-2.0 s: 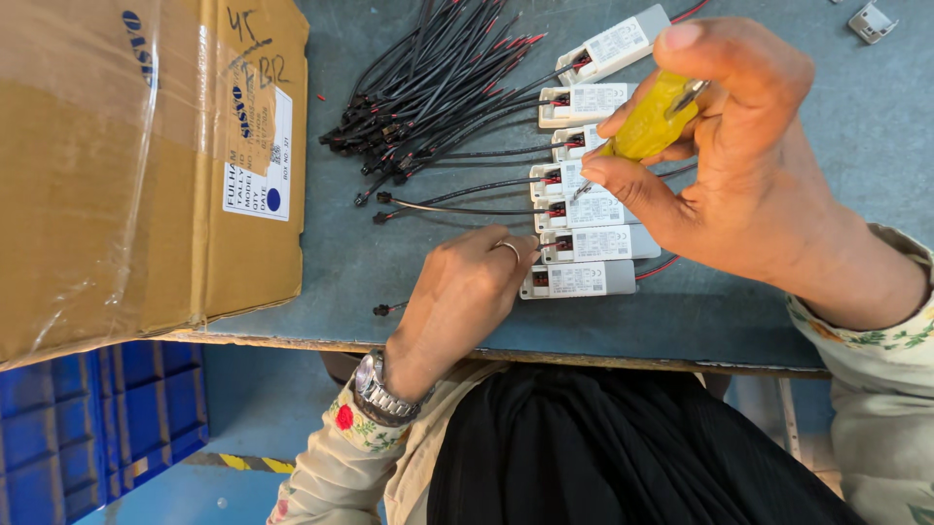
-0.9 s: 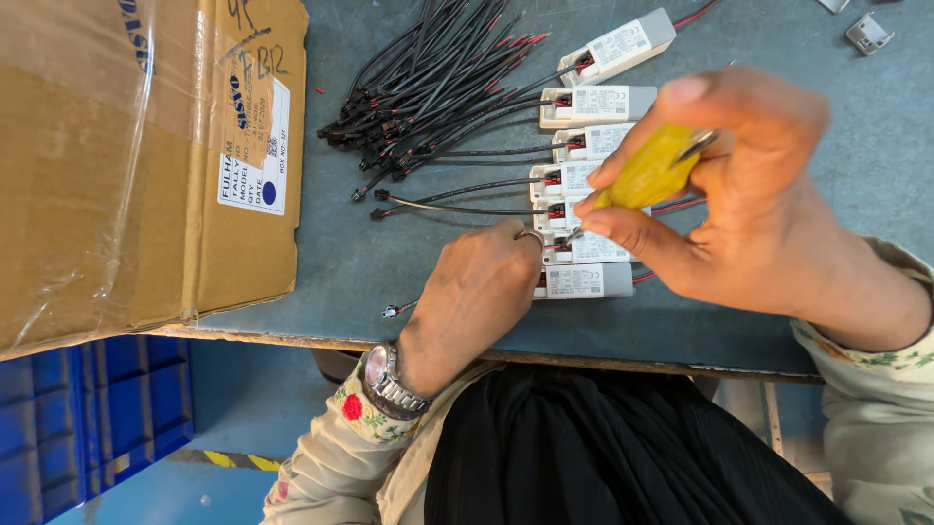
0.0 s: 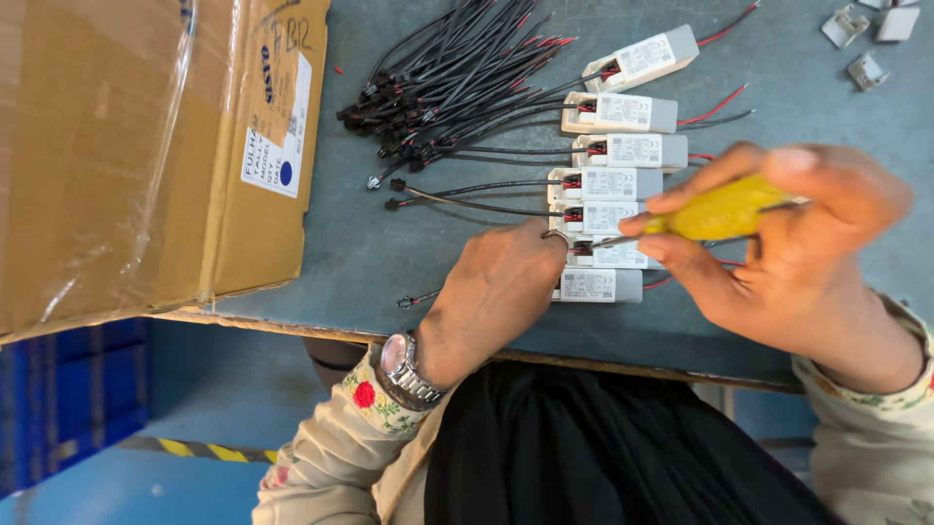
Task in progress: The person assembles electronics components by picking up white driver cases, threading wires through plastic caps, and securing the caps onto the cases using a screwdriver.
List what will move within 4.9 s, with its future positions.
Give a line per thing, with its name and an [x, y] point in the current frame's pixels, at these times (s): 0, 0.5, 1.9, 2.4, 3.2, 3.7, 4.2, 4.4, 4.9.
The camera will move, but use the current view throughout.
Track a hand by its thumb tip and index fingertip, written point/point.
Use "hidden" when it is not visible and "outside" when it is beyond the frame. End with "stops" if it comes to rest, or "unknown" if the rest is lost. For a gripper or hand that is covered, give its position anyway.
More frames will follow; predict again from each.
yellow-handled screwdriver: [693, 219] [714, 221] [660, 238] [657, 245] [700, 244] [745, 189] outside outside [918, 181]
left hand: [540, 262]/[545, 261] [541, 262]/[543, 262] [552, 266]/[552, 266] [556, 263]/[561, 259] [552, 260]/[544, 259] [526, 91]/[523, 85] [527, 108]/[520, 84] [528, 103]/[521, 87] outside
right hand: [648, 228]/[763, 141] [678, 239]/[786, 165] [631, 252]/[713, 189] [623, 260]/[712, 197] [658, 258]/[750, 206] [689, 220]/[835, 103] [840, 178]/outside [828, 179]/outside [814, 189]/outside

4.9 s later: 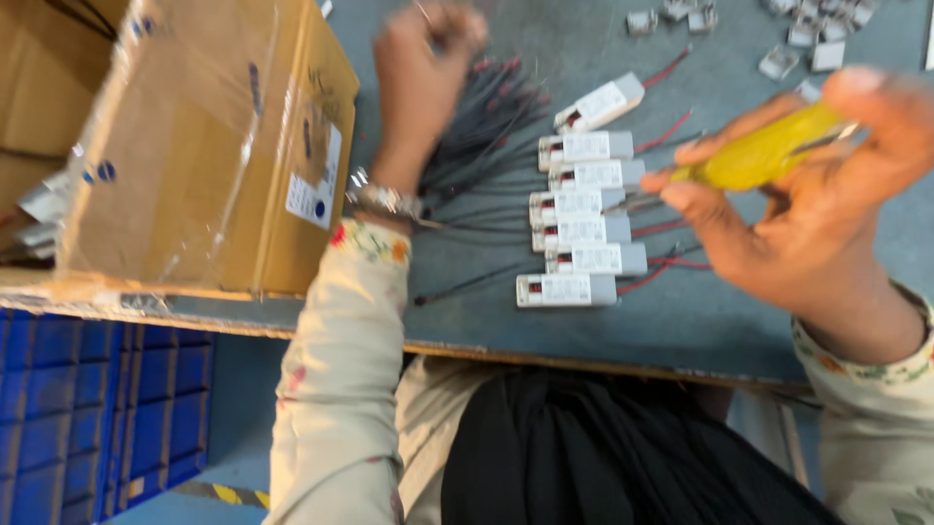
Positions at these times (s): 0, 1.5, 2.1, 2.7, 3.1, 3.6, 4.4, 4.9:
yellow-handled screwdriver: [730, 165] [680, 246] [616, 247] [582, 267] [613, 249] [635, 275] [443, 134] [452, 127]
black connector cable: [430, 29] [498, 276] [401, 287] [395, 292] [399, 288] [399, 284] [434, 286] [431, 269]
left hand: [471, 32]/[464, 42] [479, 287]/[475, 288] [473, 291]/[473, 292] [474, 289]/[476, 288] [477, 286]/[476, 288] [479, 286]/[486, 276] [550, 307]/[551, 260] [541, 297]/[543, 254]
right hand: [685, 183]/[825, 90] [647, 259]/[730, 225] [579, 254]/[643, 214] [545, 272]/[579, 235] [569, 255]/[608, 196] [595, 276]/[671, 254] [445, 163]/[387, 161] unknown

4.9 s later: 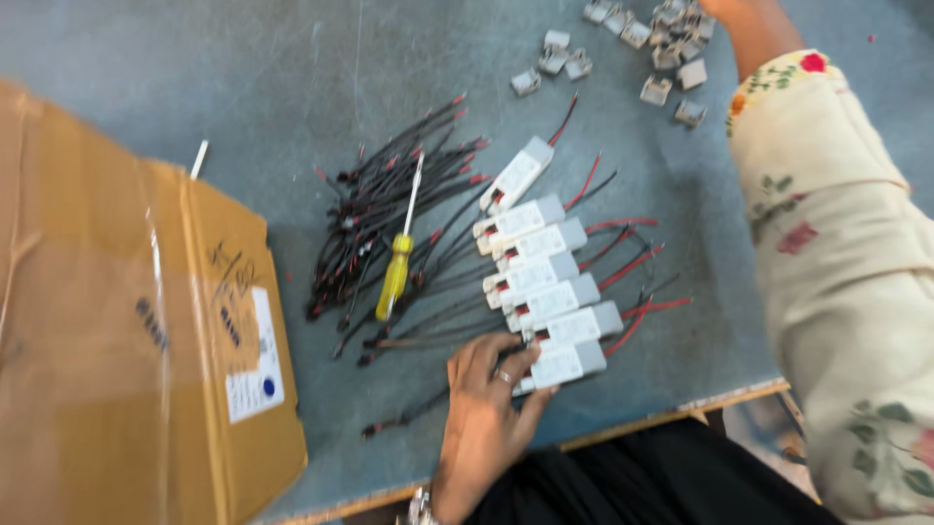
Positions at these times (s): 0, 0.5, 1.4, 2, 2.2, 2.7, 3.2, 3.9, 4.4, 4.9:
white driver case: [560, 366] [557, 375] [553, 361] [557, 357] [563, 356] [573, 365] [557, 362] [582, 368] [567, 362] [584, 367]
black connector cable: [428, 405] [425, 400] [420, 419] [426, 435] [434, 442] [420, 447] [419, 449] [427, 447] [433, 448] [519, 401]
bunch of grey plastic caps: [668, 32] outside [693, 150] [683, 203] stops
grey plastic cap: hidden hidden [625, 175] [560, 362] [554, 364] [568, 364] [533, 379] [549, 388] [550, 375] [553, 383]
left hand: [548, 392]/[536, 350] [544, 396]/[531, 356] [543, 395]/[530, 358] [532, 397]/[515, 383] [539, 401]/[521, 385] [511, 405]/[506, 393] [518, 393]/[512, 384] [519, 408]/[512, 397] [540, 408]/[520, 389] [537, 413]/[522, 383]

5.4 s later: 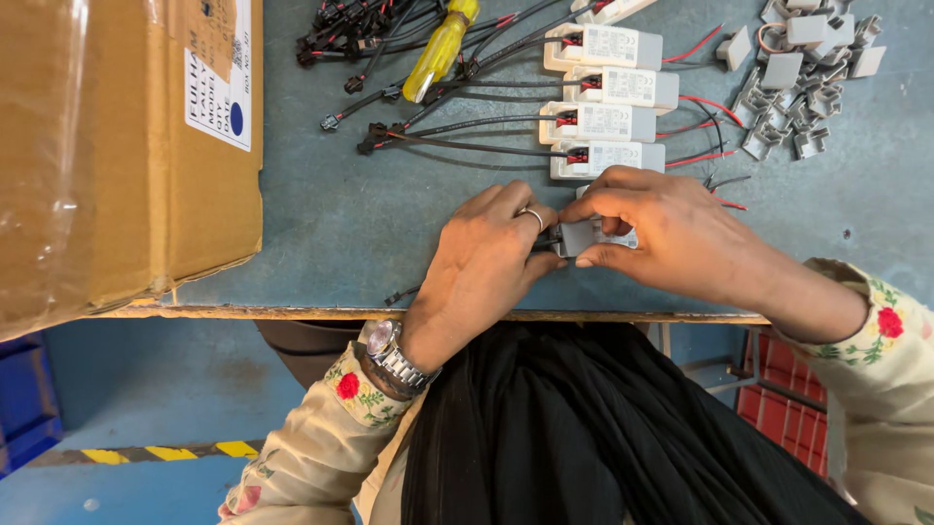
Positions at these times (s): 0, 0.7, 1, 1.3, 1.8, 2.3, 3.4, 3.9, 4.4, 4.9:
black connector cable: [541, 244] [546, 236] [545, 238] [538, 239] [546, 231] [520, 242] stops
grey plastic cap: hidden hidden hidden hidden hidden hidden [674, 218] [623, 180] [614, 184] [613, 185]
left hand: [555, 264]/[547, 225] [552, 258]/[550, 221] [555, 257]/[550, 220] [561, 261]/[546, 227] [565, 251]/[555, 207] [566, 283]/[575, 227] [580, 197]/[571, 195] [575, 190]/[565, 191] [576, 192]/[563, 194] [601, 214]/[593, 184]
right hand: [584, 265]/[570, 220] [581, 257]/[585, 223] [579, 259]/[571, 223] [651, 313]/[641, 265] [622, 253]/[631, 241] [615, 238]/[625, 223] [672, 242]/[684, 183] [624, 209]/[619, 159] [620, 214]/[614, 174] [625, 205]/[603, 175]

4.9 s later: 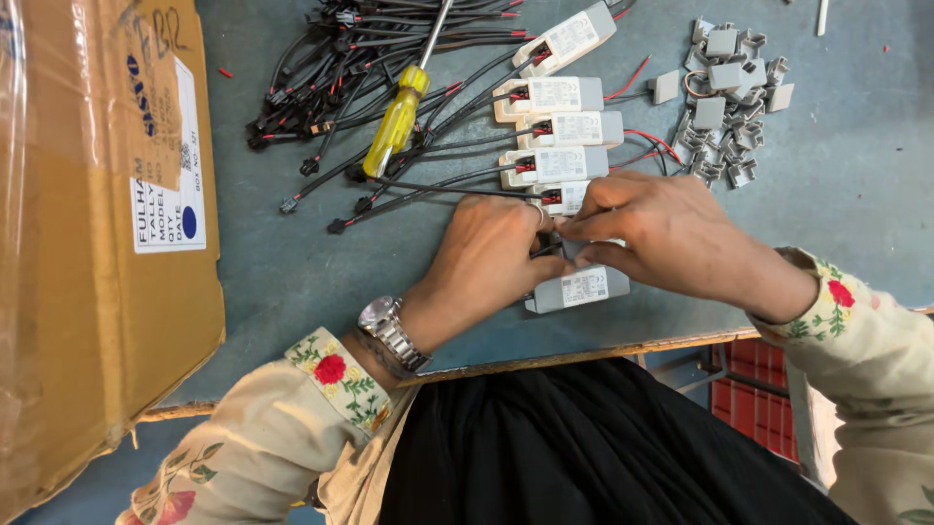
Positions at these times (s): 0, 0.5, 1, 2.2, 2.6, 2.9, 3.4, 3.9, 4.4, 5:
yellow-handled screwdriver: [413, 80] [413, 80] [413, 80] [735, 157] [827, 238] [672, 237] [722, 219] [693, 230] [772, 401] [632, 275]
white driver case: [579, 289] [579, 289] [579, 289] [579, 289] [579, 289] [579, 289] [579, 289] [579, 289] [569, 300] [562, 316]
white driver case: [601, 245] [601, 245] [601, 245] hidden [620, 236] [581, 241] [601, 244] [598, 239] [604, 247] hidden
black connector cable: hidden hidden [480, 298] hidden [471, 290] hidden hidden hidden [513, 271] hidden
grey plastic cap: [549, 295] [549, 295] [549, 295] [549, 295] [549, 295] [549, 295] [549, 295] [549, 295] [538, 300] [541, 312]
left hand: [566, 271]/[556, 239] [551, 259]/[547, 242] [531, 218]/[530, 203] [676, 219]/[658, 200] [568, 260]/[552, 224] [538, 254]/[531, 244] [541, 249]/[537, 244] [542, 250]/[537, 243] [503, 310]/[490, 288] [500, 307]/[490, 301]
right hand: [588, 260]/[564, 233] [579, 262]/[568, 232] [672, 178]/[666, 151] [780, 151]/outside outside/[828, 229] [710, 251]/[644, 250] [803, 232]/[694, 244] [753, 253]/[675, 257] [917, 512]/[741, 421] [682, 314]/[618, 300]

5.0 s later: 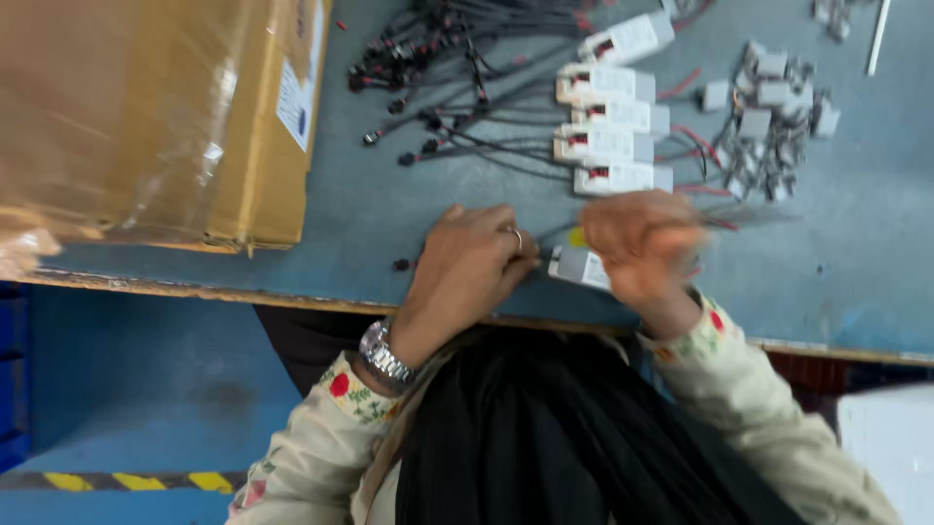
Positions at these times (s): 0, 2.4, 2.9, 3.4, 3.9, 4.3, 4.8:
yellow-handled screwdriver: [664, 226] hidden [695, 250] [708, 245] stops
white driver case: [623, 179] [623, 179] [623, 179] [620, 186] [598, 201] stops
grey plastic cap: hidden [749, 96] [749, 96] [741, 63] [594, 192] [575, 195] [575, 195]
left hand: [535, 257]/[526, 250] [258, 146]/outside [616, 209]/[632, 142] [574, 212]/[589, 186] [551, 208]/[554, 198] [548, 205]/[540, 205] [538, 220]/[538, 216]
right hand: [711, 240]/[647, 253] [820, 281]/[783, 291] [690, 257]/[690, 235] [718, 87]/[737, 59] [598, 213]/[584, 169] [582, 223]/[568, 186] [582, 223]/[568, 184]

